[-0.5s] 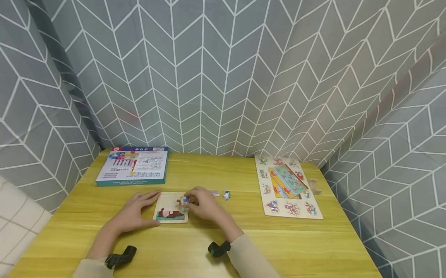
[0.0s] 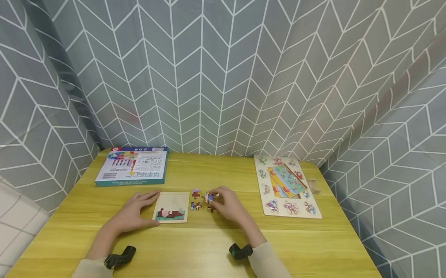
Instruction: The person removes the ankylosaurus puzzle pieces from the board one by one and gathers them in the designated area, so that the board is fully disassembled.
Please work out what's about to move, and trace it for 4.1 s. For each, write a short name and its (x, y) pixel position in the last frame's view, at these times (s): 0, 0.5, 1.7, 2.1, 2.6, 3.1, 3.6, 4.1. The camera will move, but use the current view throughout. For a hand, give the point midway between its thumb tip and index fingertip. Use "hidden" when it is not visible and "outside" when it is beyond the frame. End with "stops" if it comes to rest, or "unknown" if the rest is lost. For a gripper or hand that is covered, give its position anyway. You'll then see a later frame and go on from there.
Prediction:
blue and brown puzzle piece: (208, 198) (225, 202) (226, 206) stops
right hand: (207, 198) (224, 204) (225, 206) (224, 207) (218, 198) (195, 196) (171, 205) (161, 211)

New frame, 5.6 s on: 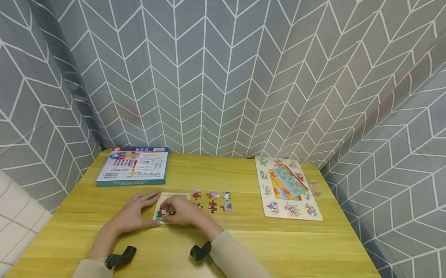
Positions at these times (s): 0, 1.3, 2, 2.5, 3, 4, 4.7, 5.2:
brown and teal corner puzzle piece: (162, 214) (196, 213) (195, 220) (195, 220) (194, 220) hidden hidden hidden
right hand: (159, 215) (195, 214) (193, 221) (193, 221) (193, 221) (167, 208) (165, 215) (167, 217)

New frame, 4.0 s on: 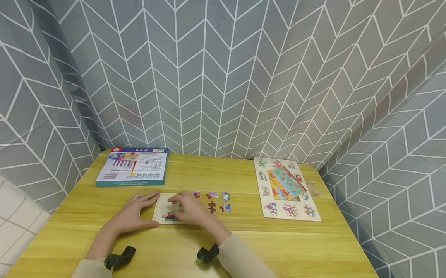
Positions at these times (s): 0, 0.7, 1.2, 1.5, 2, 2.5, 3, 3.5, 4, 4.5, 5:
brown and teal edge puzzle piece: (169, 217) (169, 217) (169, 216) (168, 216) (169, 217) (168, 216) (168, 215) (181, 207) (211, 206) (209, 219) (210, 222)
right hand: (166, 209) (165, 216) (166, 218) (166, 217) (165, 218) (165, 219) (165, 215) (176, 208) (208, 207) (208, 220) (209, 225)

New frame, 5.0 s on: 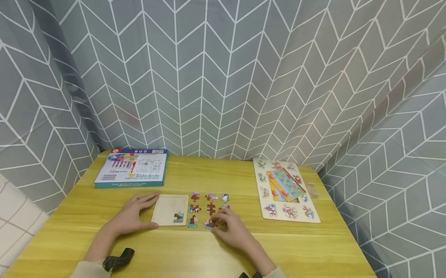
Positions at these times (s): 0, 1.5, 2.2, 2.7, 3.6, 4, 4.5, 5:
teal corner puzzle piece: (178, 218) (178, 218) (178, 217) (178, 217) (177, 216) (180, 215) (217, 213) (226, 222)
right hand: (209, 227) (202, 215) (174, 219) (174, 219) (174, 219) (178, 215) (215, 213) (224, 222)

